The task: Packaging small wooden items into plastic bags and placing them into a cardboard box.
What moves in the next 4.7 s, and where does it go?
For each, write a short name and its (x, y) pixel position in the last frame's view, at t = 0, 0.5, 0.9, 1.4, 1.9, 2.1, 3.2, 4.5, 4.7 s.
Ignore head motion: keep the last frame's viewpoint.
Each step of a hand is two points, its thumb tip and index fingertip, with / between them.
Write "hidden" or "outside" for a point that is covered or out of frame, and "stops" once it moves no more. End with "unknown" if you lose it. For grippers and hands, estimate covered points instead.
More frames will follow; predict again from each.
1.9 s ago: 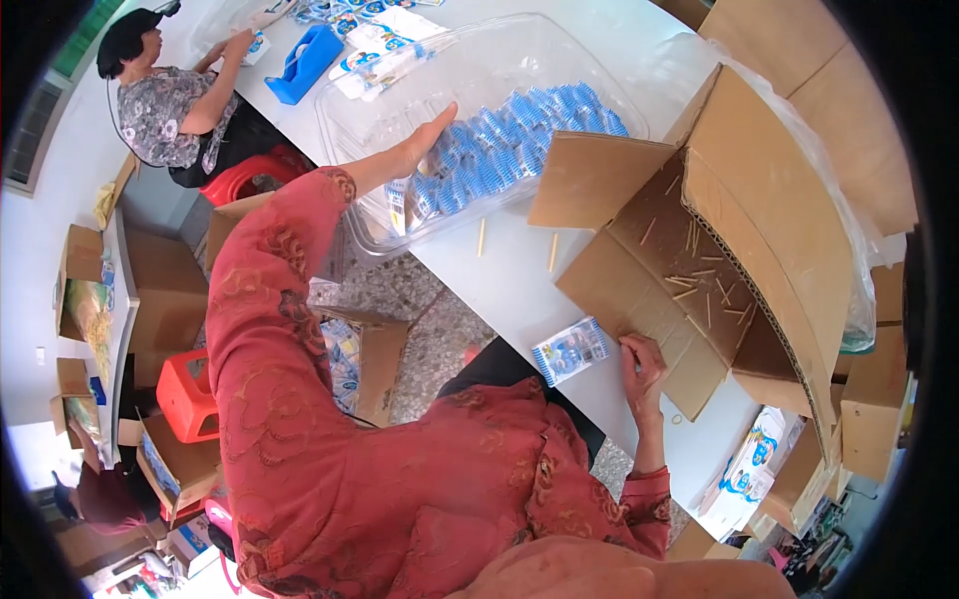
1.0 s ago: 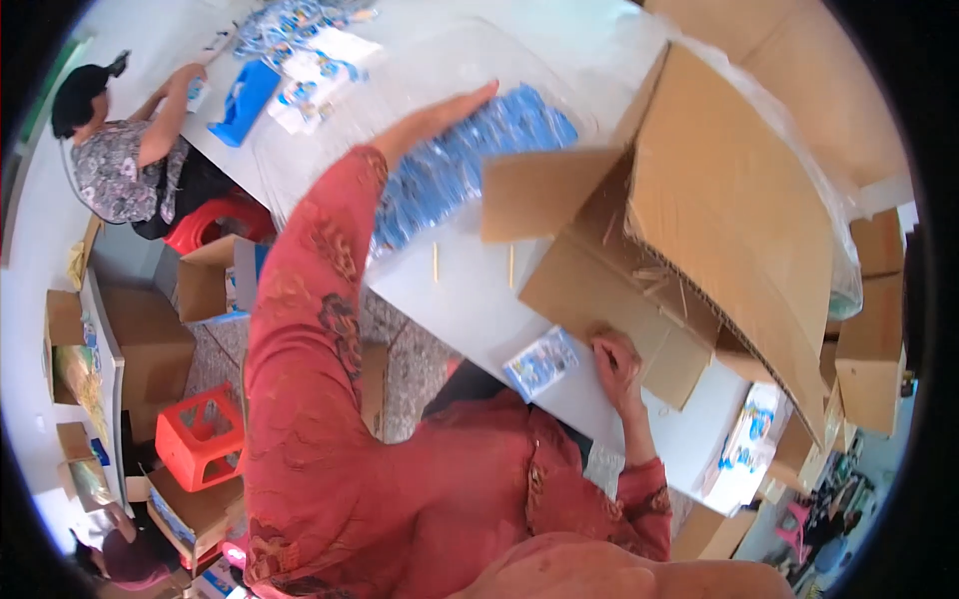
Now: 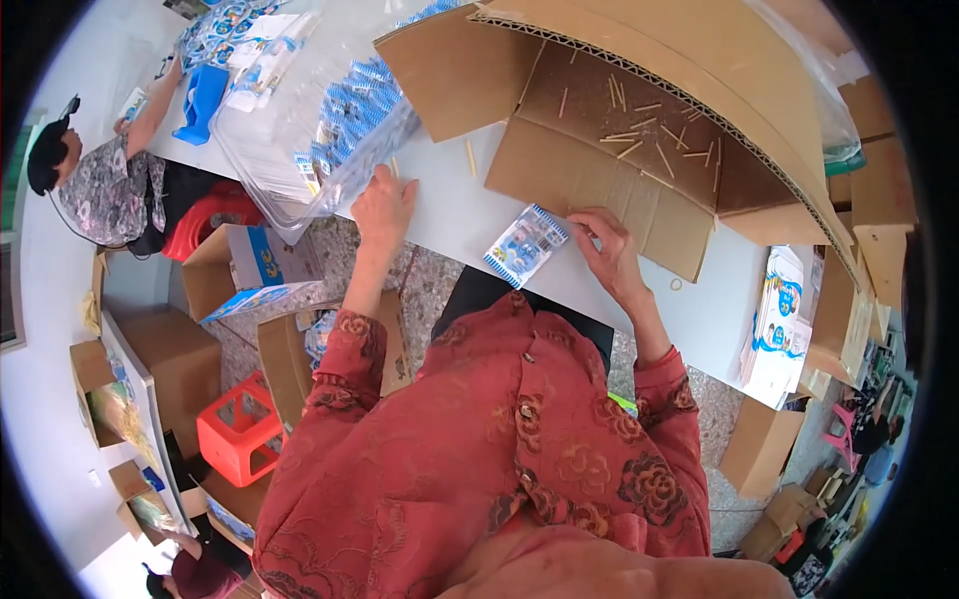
left hand: (412, 185)/(386, 175) (440, 173)/(436, 170) (469, 161)/(457, 158) (463, 172)/(458, 168) (570, 138)/(554, 128) (580, 142)/(568, 121) (492, 225)/(480, 202) (522, 259)/(507, 228) (521, 260)/(507, 229)
right hand: (580, 232)/(575, 217) (583, 222)/(577, 213) (581, 223)/(576, 213) (579, 221)/(573, 213) (580, 222)/(575, 214) (577, 221)/(572, 211) (562, 226)/(566, 204) (552, 230)/(556, 216) (552, 228)/(559, 220)

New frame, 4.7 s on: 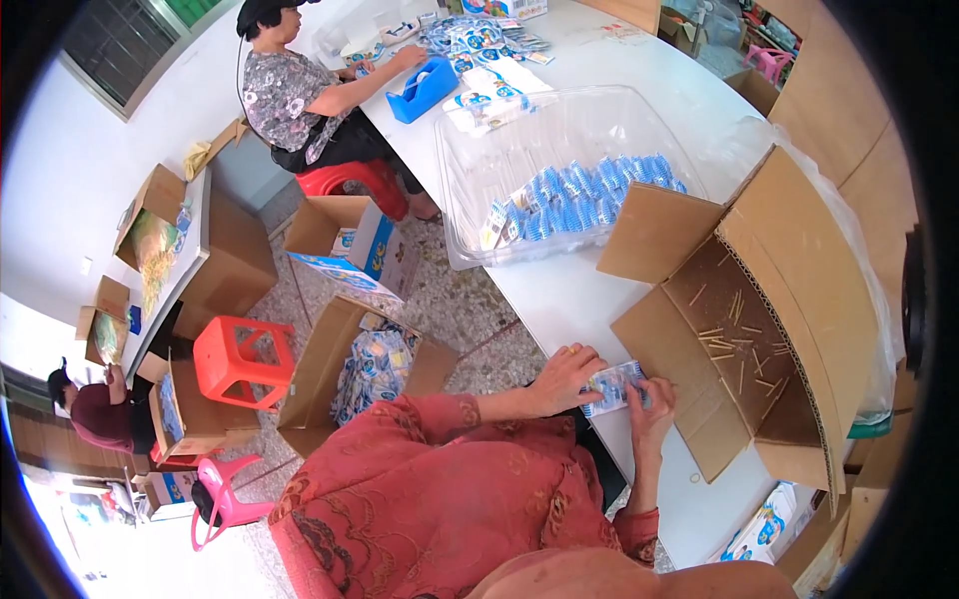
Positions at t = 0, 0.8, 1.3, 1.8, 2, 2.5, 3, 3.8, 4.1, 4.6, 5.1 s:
blue-edged clear plastic bag: (613, 386) (625, 387) (633, 393) (638, 388) (635, 389) (637, 383) (640, 387) (639, 383) (644, 385) (639, 391) (641, 378)
left hand: (595, 399)/(601, 370) (615, 399)/(604, 393) (611, 411)/(600, 401) (616, 403)/(609, 393) (611, 403)/(601, 399) (624, 403)/(617, 400) (633, 403)/(623, 401) (628, 403)/(614, 394) (630, 402)/(615, 393) (632, 406)/(627, 400) (622, 383)/(617, 378)
right hand: (632, 388)/(642, 385) (645, 397)/(650, 395) (646, 402)/(652, 401) (645, 398)/(652, 391) (645, 402)/(652, 394) (653, 404)/(666, 380) (656, 395)/(659, 391) (652, 395)/(657, 397) (656, 395)/(658, 391) (656, 401)/(663, 384) (662, 395)/(674, 371)

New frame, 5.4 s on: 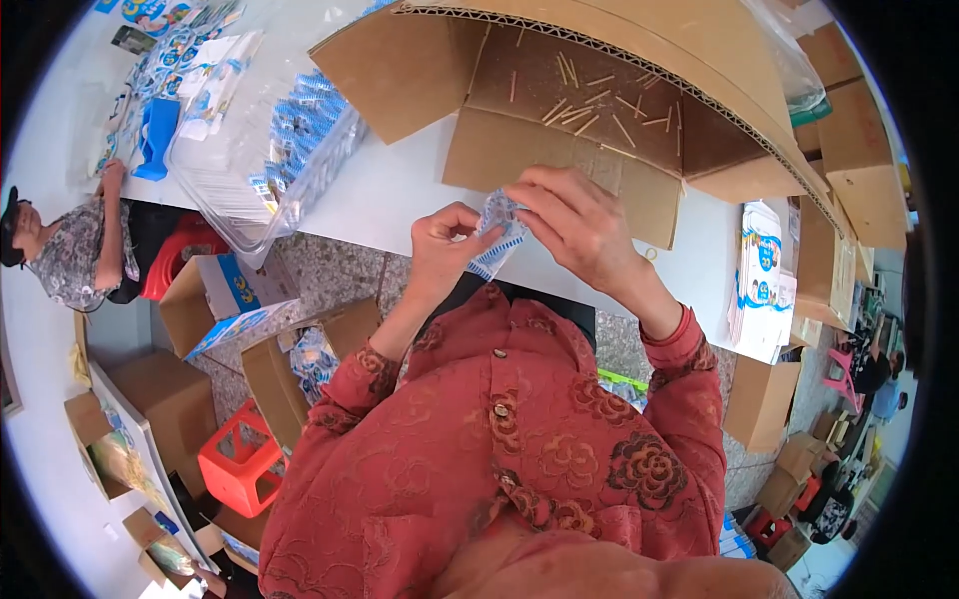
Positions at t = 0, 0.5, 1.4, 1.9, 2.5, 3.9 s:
blue-edged clear plastic bag: (499, 219) (493, 225) (492, 228) (422, 183) (434, 189) (453, 180)
left hand: (494, 233)/(485, 233) (495, 237)/(480, 239) (485, 223)/(483, 215) (424, 189)/(419, 181) (436, 192)/(430, 191) (453, 194)/(443, 193)
right hand: (529, 216)/(518, 195) (536, 240)/(518, 218) (517, 243)/(509, 226) (595, 136)/(584, 108) (584, 129)/(566, 112) (607, 89)/(607, 85)

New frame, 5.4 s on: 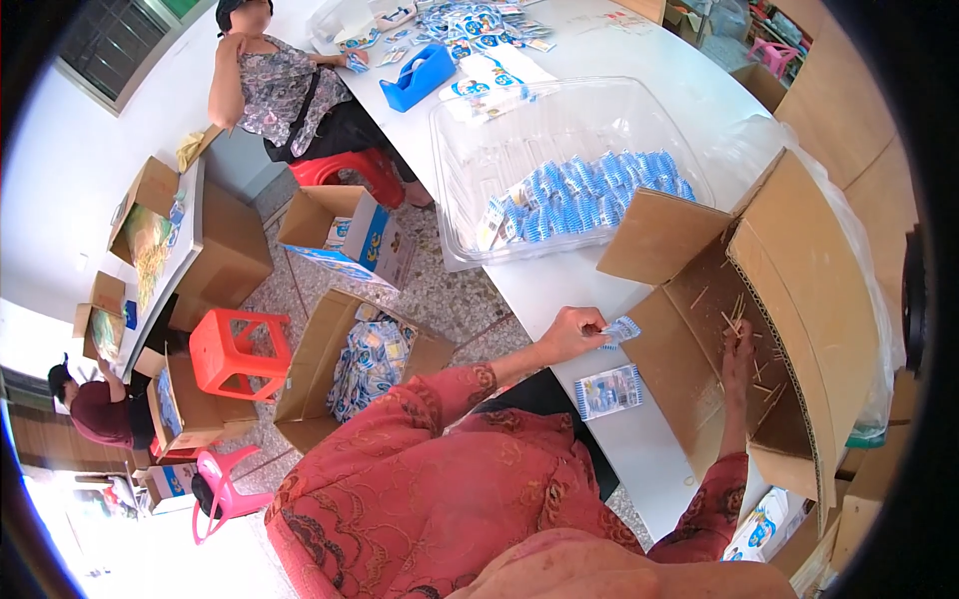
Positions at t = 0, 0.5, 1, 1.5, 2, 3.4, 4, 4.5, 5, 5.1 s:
blue-edged clear plastic bag: (619, 331) (619, 331) (620, 332) (622, 333) (618, 332) (591, 328) stops
bunch of wooden sticks: (736, 319) (740, 314) (744, 326) (786, 370) (776, 356) hidden hidden hidden hidden hidden
left hand: (604, 339)/(599, 332) (604, 340)/(600, 333) (603, 339)/(597, 332) (606, 339)/(602, 331) (605, 339)/(599, 332) (585, 330)/(585, 325) stops
right hand: (730, 333)/(735, 325) (731, 325)/(733, 322) (734, 326)/(733, 323) (786, 356)/(780, 349) (790, 360)/(783, 348) (731, 337)/(741, 318) (724, 319)/(724, 304) (685, 293)/(692, 290) (687, 280)/(691, 269) (679, 272)/(682, 259)

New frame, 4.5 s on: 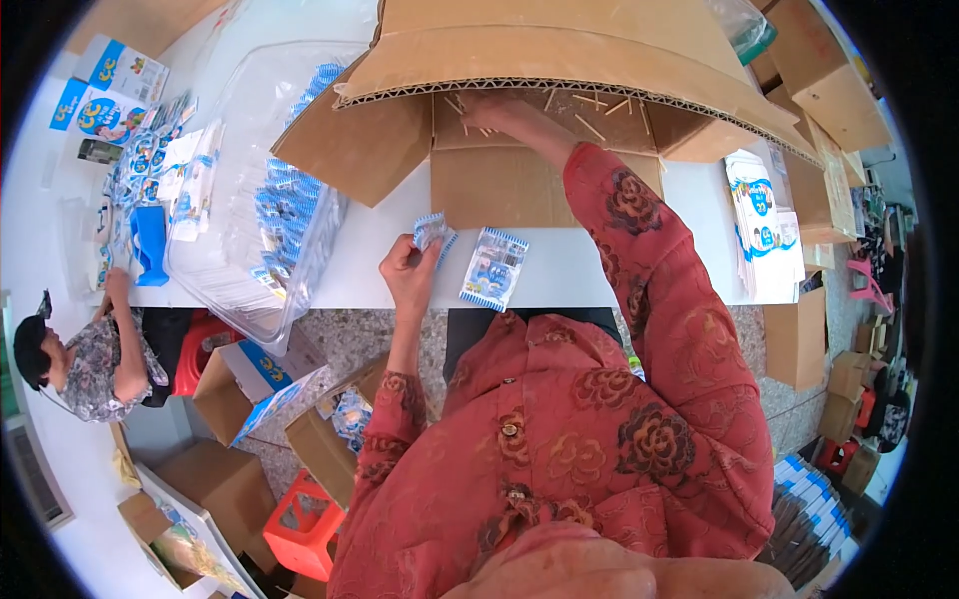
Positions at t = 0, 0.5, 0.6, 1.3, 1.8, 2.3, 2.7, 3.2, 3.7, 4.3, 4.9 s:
blue-edged clear plastic bag: (433, 234) (430, 235) (427, 238) (428, 234) (422, 239) (474, 217) (500, 210) (503, 206) (507, 173) (493, 161) (449, 154)
bunch of wooden sticks: hidden hidden hidden (448, 102) (509, 100) (534, 136) (539, 158) (527, 165) (518, 142) (485, 160) (448, 147)
left hand: (434, 242)/(427, 248) (433, 242)/(427, 246) (430, 244)/(424, 249) (429, 242)/(423, 234) (424, 245)/(416, 239) (475, 222)/(467, 222) (496, 215)/(487, 215) (500, 212)/(491, 209) (507, 184)/(499, 178) (494, 174)/(491, 165) (453, 170)/(452, 164)
right hand: (460, 125)/(464, 115) (456, 112)/(450, 101) (441, 117)/(435, 104) (458, 109)/(461, 109) (501, 116)/(504, 110) (525, 150)/(517, 147) (528, 178)/(526, 175) (521, 187)/(517, 177) (514, 153)/(509, 144) (495, 132)/(481, 130) (526, 211)/(513, 191)

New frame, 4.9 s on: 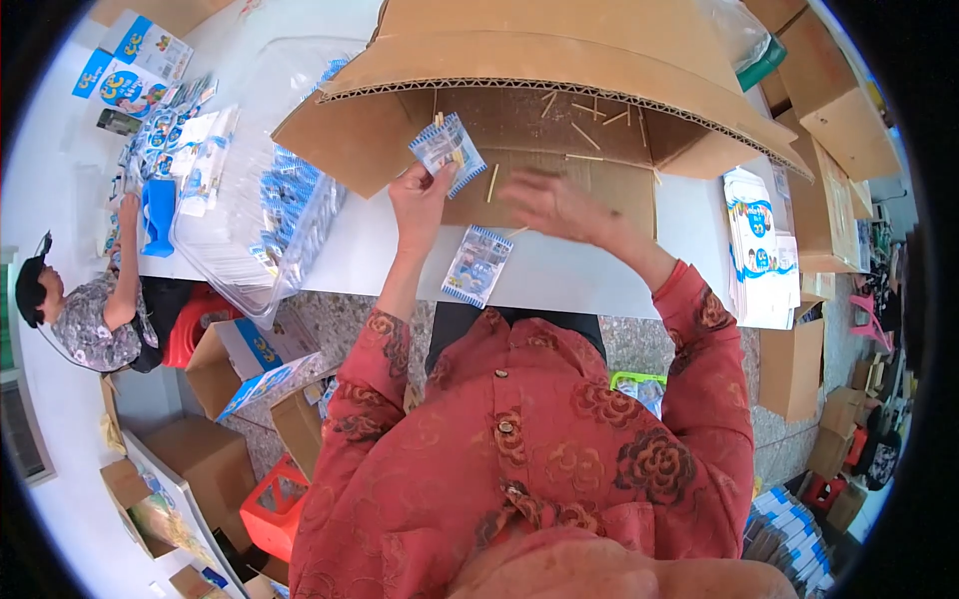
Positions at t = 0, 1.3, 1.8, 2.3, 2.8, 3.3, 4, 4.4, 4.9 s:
blue-edged clear plastic bag: (448, 153) (444, 183) (457, 192) (479, 200) (475, 202) (479, 189) (484, 188) (486, 190) (489, 204)
bunch of wooden sticks: (448, 147) (444, 174) (460, 183) (466, 188) (474, 193) (482, 198) (482, 199) (483, 201) hidden
left hand: (450, 169)/(451, 163) (445, 200)/(442, 188) (456, 205)/(450, 205) (475, 212)/(469, 209) (474, 212)/(469, 205) (470, 202)/(476, 194) (486, 214)/(484, 202) (486, 215)/(480, 216) (478, 224)/(470, 221)
right hand: (517, 214)/(507, 194) (529, 210)/(512, 193) (507, 195)/(488, 187) (498, 171)/(490, 156) (491, 181)/(479, 166) (501, 175)/(497, 169) (502, 189)/(495, 162) (519, 188)/(499, 160) (507, 208)/(498, 196)

